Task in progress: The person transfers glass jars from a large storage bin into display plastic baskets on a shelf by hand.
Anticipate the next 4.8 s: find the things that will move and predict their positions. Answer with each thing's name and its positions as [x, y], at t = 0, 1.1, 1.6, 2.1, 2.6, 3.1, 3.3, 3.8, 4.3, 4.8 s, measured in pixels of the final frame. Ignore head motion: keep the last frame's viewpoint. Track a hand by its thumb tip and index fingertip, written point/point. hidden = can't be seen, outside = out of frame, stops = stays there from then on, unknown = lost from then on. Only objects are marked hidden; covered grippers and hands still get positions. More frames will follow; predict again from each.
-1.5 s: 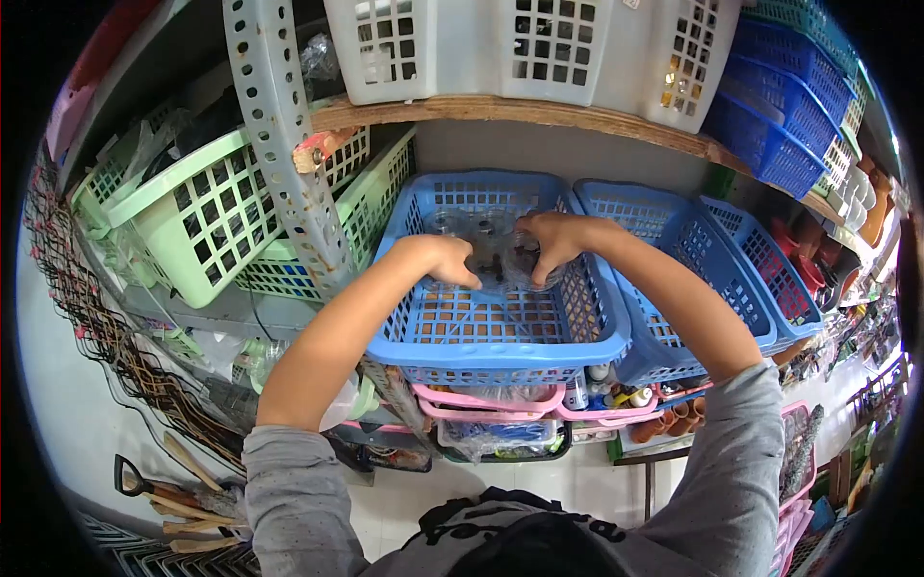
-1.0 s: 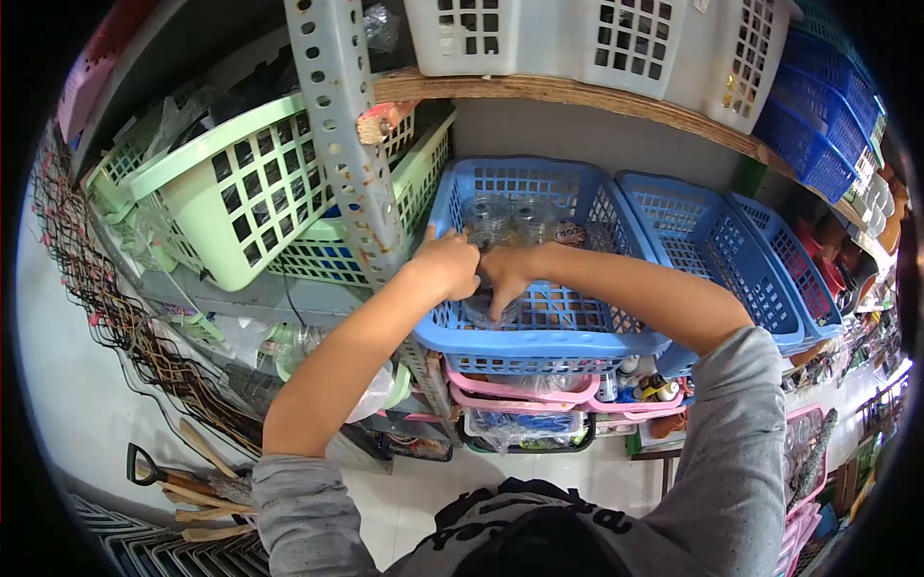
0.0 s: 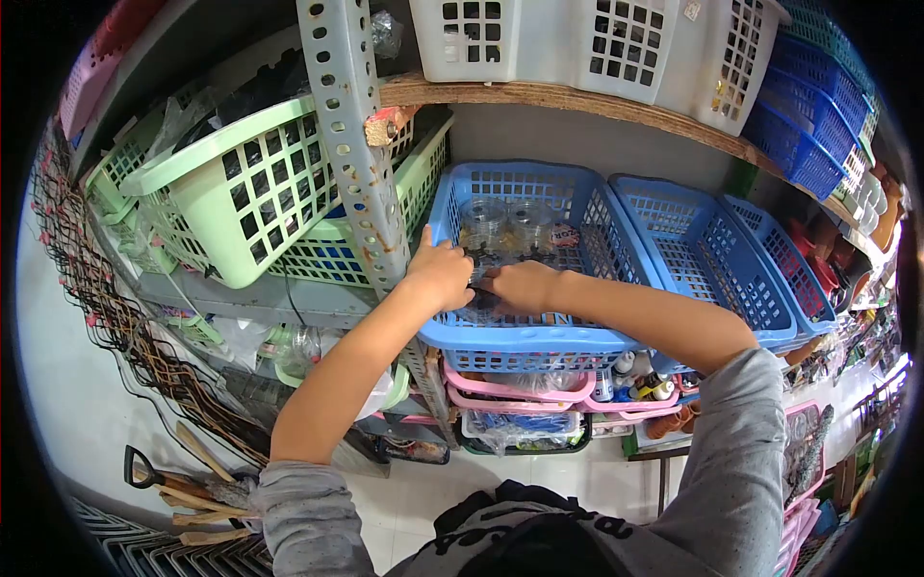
clear round glass jar: [484, 293] [533, 325] hidden hidden hidden hidden hidden hidden hidden hidden
clear round glass jar: hidden hidden [779, 464] [779, 464] [779, 464] [783, 466] [791, 458] [815, 433] [825, 426] [825, 428]
gray fluffy duster: [811, 449] [811, 449] [811, 449] [811, 449] [811, 449] [811, 449] [815, 448] [811, 452] [812, 417] [824, 432]
left hand: [465, 295]/[459, 265] [647, 474]/[655, 453] [552, 537]/[554, 529] [531, 517]/[519, 514] [766, 466]/[768, 463] [772, 481]/[791, 455] [785, 473]/[797, 449] [819, 412]/[820, 435] [824, 408]/[828, 429] [827, 409]/[828, 427]
right hand: [500, 315]/[492, 291] [665, 482]/[679, 464] outside outside [746, 520]/[747, 519] [791, 480]/[795, 475] [802, 485]/[808, 481] [798, 487]/[803, 488] [803, 483]/[801, 490] [809, 485]/[802, 494]

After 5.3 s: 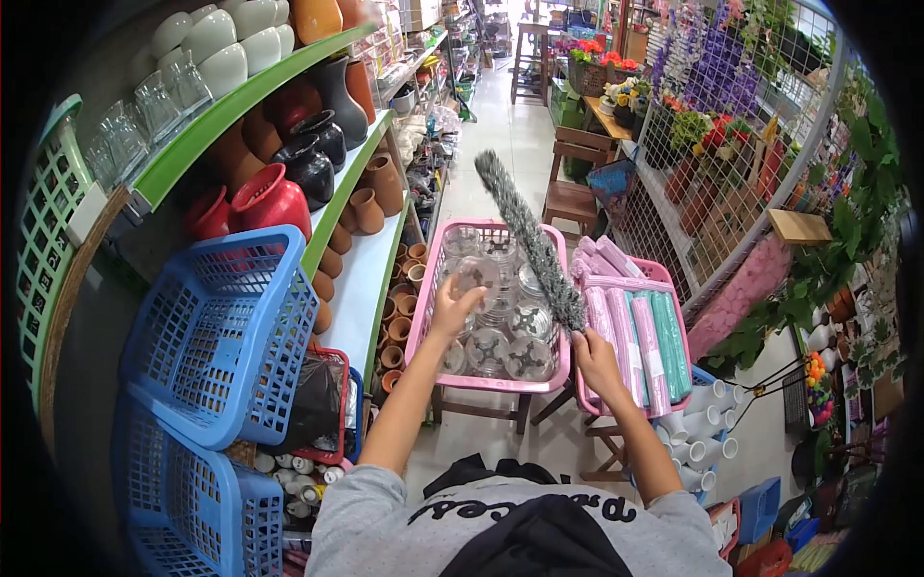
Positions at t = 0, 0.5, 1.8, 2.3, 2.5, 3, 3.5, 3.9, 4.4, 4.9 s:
clear round glass jar: [475, 280] [472, 286] [465, 281] [464, 272] [462, 274] [467, 270] [467, 279] [455, 287] [451, 278] [458, 294]
gray fluffy duster: [530, 239] [502, 249] [497, 240] [493, 253] [487, 246] [463, 267] [468, 259] [458, 269] [504, 254] [476, 269]
left hand: [482, 288]/[475, 269] [487, 290]/[475, 269] [481, 287]/[463, 275] [455, 265]/[446, 255] [442, 263]/[458, 255] [450, 267]/[467, 266] [463, 278]/[459, 263] [471, 302]/[458, 280] [452, 286]/[443, 272] [452, 293]/[454, 287]
right hand: [575, 334]/[581, 345] [556, 341]/[562, 349] [544, 343]/[552, 354] [541, 357]/[544, 374] [534, 360]/[541, 368] [542, 352]/[553, 351] [541, 347]/[549, 349] [549, 350]/[560, 350] [560, 342]/[565, 343] [542, 349]/[552, 352]

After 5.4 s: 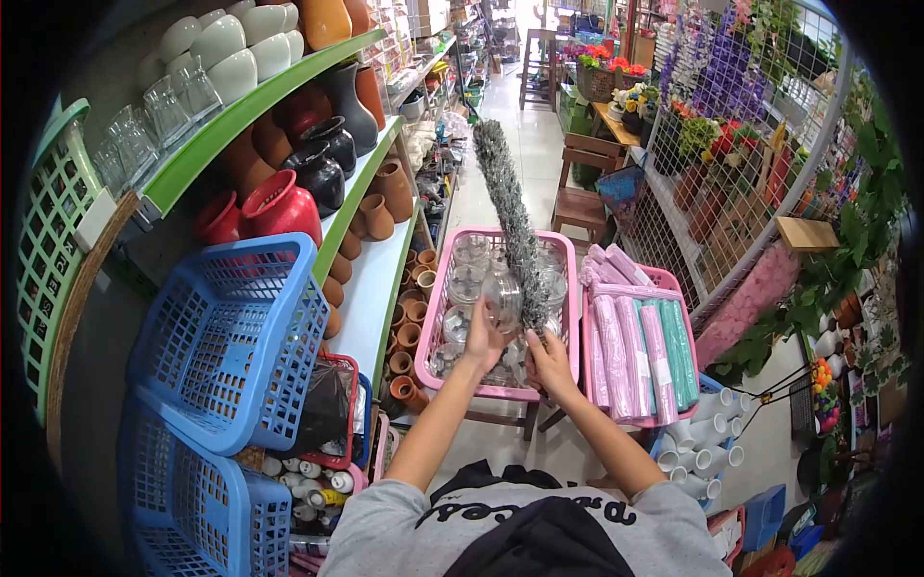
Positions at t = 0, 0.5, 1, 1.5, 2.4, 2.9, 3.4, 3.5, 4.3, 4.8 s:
clear round glass jar: [500, 300] [494, 295] [472, 278] [459, 280] [435, 267] [441, 269] [451, 253] [451, 254] [435, 258] [436, 285]
gray fluffy duster: [514, 224] [512, 223] [479, 294] [511, 296] [519, 308] [510, 297] [523, 287] [525, 294] [537, 289] [551, 248]
left hand: [480, 297]/[500, 291] [466, 280]/[501, 277] [442, 267]/[475, 256] [428, 265]/[457, 253] [405, 258]/[441, 249] [416, 257]/[446, 244] [423, 243]/[456, 235] [424, 241]/[456, 233] [408, 247]/[443, 242] [406, 277]/[438, 266]
right hand: [529, 331]/[530, 347] [542, 332]/[544, 336] [563, 368]/[570, 361] [597, 367]/[601, 358] [617, 375]/[618, 368] [598, 368]/[600, 358] [605, 365]/[608, 357] [605, 366]/[606, 356] [633, 345]/[635, 340] [600, 331]/[604, 328]

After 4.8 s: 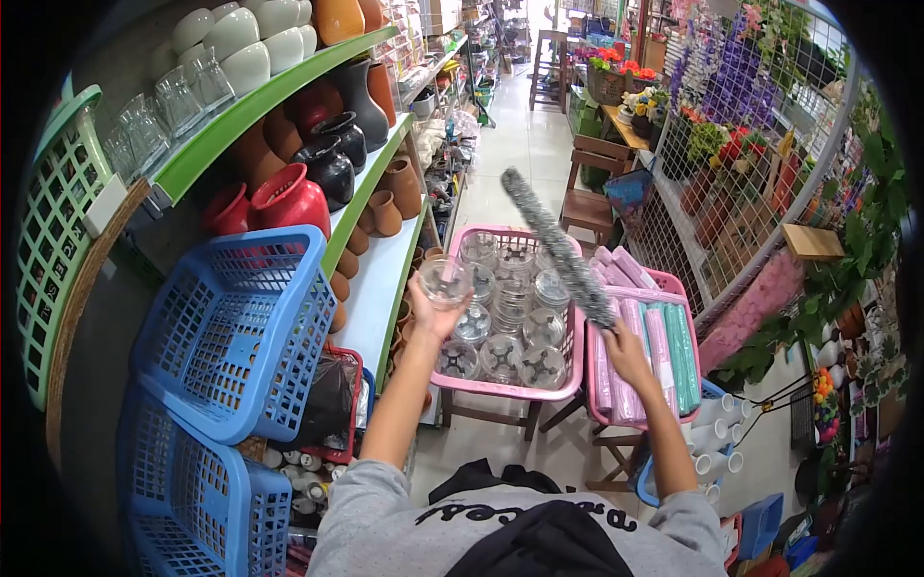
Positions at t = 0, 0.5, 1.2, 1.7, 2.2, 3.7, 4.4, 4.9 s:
clear round glass jar: [443, 281] [467, 306] [446, 369] [391, 506] outside outside outside outside
gray fluffy duster: [559, 248] [505, 267] [506, 275] stops
left hand: [413, 273]/[446, 263] [435, 293]/[474, 285] [411, 364]/[438, 341] [367, 530]/[385, 504] outside unknown
right hand: [605, 332]/[608, 330] [544, 337]/[548, 322] [465, 407]/[427, 335] [423, 543]/[373, 472] outside unknown

